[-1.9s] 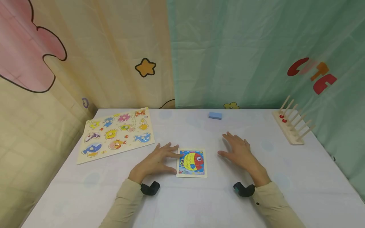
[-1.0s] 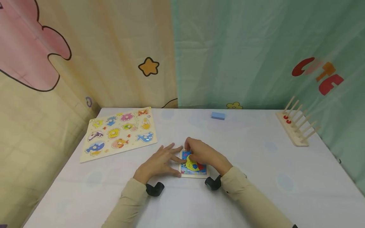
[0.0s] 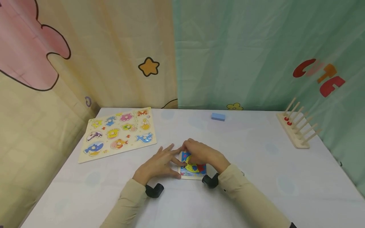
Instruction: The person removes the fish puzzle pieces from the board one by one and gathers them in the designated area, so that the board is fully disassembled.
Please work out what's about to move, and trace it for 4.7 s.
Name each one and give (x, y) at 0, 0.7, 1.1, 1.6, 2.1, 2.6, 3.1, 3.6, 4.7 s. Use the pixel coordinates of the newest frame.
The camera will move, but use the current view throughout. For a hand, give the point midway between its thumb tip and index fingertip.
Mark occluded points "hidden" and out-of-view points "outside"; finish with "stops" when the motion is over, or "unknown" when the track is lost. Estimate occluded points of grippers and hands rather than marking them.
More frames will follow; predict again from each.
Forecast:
blue corner puzzle piece: (185, 156) (185, 156) (191, 155) (217, 156) (218, 156) (218, 157) hidden hidden hidden
right hand: (184, 158) (182, 154) (191, 153) (216, 154) (219, 155) (218, 156) (203, 153) (189, 159) (195, 155)

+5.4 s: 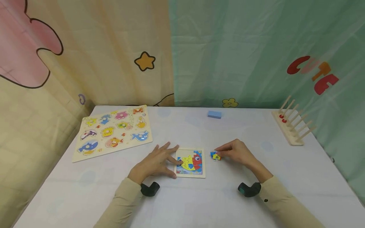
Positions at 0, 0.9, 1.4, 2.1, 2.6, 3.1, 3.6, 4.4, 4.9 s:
yellow, blue and red edge puzzle piece: (217, 156) (225, 156) stops
right hand: (216, 154) (226, 154) (225, 155) (204, 148) (191, 151) (193, 151) (193, 150) (193, 155) (203, 153)

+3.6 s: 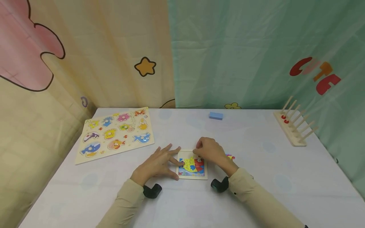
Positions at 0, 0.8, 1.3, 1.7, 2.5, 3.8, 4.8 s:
fish-eye corner puzzle piece: (199, 159) (200, 158) (206, 155) (235, 157) (238, 158) hidden (239, 159)
right hand: (195, 152) (195, 156) (204, 154) (233, 156) (238, 157) (218, 152) (184, 165)

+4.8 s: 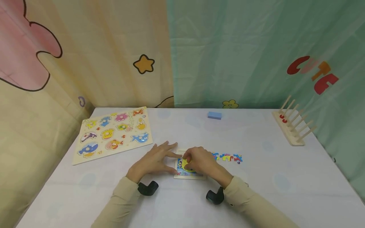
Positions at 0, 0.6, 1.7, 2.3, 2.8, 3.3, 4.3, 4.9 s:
fish-tail edge puzzle piece: (182, 163) (182, 162) (191, 161) (212, 165) (217, 168) (216, 168) hidden hidden
right hand: (182, 165) (183, 164) (192, 160) (214, 164) (219, 167) (218, 167) (188, 164) (189, 163)

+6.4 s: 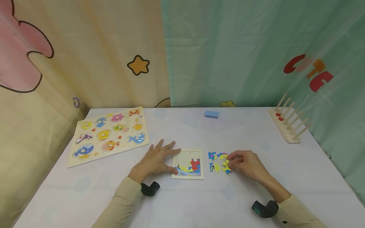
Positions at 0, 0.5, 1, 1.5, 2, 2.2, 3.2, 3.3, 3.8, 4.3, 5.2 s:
red fish-mouth puzzle piece: (196, 163) (196, 163) (196, 163) (196, 163) (196, 163) (196, 163) (195, 165) (196, 164) (214, 164) (235, 168) (238, 168)
right hand: (227, 163) (227, 165) (228, 166) (215, 161) (196, 164) (196, 165) (195, 167) (196, 164) (214, 164) (236, 166) (238, 168)

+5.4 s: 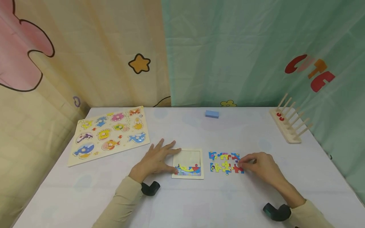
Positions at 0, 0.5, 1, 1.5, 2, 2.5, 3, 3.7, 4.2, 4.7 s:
blue corner puzzle piece with red mark: (180, 172) (180, 172) (180, 171) (180, 170) (180, 169) (195, 177) (214, 183) stops
right hand: (239, 166) (204, 166) (179, 172) (179, 172) (179, 168) (195, 174) (213, 179) (217, 179) (215, 176) (190, 167)

